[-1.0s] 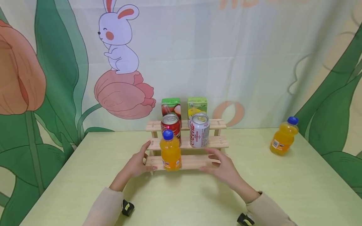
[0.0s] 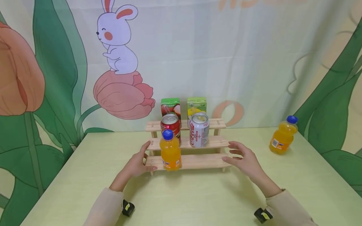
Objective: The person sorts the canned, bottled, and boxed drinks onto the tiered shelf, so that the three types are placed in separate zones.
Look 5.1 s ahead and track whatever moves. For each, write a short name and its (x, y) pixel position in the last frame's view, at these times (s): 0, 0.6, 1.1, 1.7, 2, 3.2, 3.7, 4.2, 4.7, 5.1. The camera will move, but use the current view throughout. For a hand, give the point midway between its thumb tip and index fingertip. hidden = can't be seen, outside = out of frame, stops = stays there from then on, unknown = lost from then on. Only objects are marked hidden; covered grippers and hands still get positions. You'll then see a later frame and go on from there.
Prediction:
right hand: (222, 146) (234, 142) (243, 136) (253, 133) (258, 133) (276, 130) (279, 130) (282, 128) (280, 127) (279, 126)

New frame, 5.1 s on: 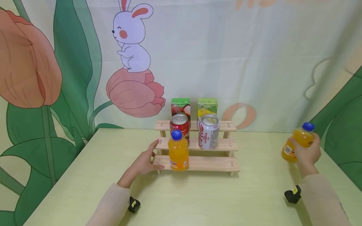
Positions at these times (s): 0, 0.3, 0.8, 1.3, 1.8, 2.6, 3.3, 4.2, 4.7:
orange drink bottle with blue cap: (298, 144) (299, 144) (301, 146) (301, 146) (301, 147) (299, 149) (296, 150) (287, 154) (279, 156)

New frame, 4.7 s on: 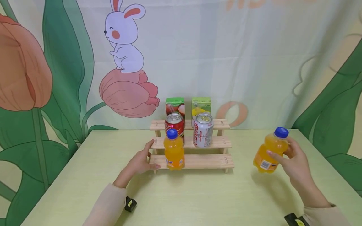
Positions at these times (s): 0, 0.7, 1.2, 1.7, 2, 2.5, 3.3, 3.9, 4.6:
orange drink bottle with blue cap: (270, 151) (262, 153) (256, 153) (252, 153) (248, 153) (243, 153) (232, 153) (222, 151) (211, 150)
right hand: (267, 138) (260, 140) (254, 140) (250, 140) (246, 140) (241, 140) (229, 141) (220, 140) (209, 140)

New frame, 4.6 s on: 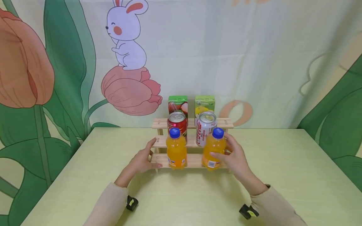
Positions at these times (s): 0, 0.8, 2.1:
right hand: (212, 139) (208, 138) (221, 146)

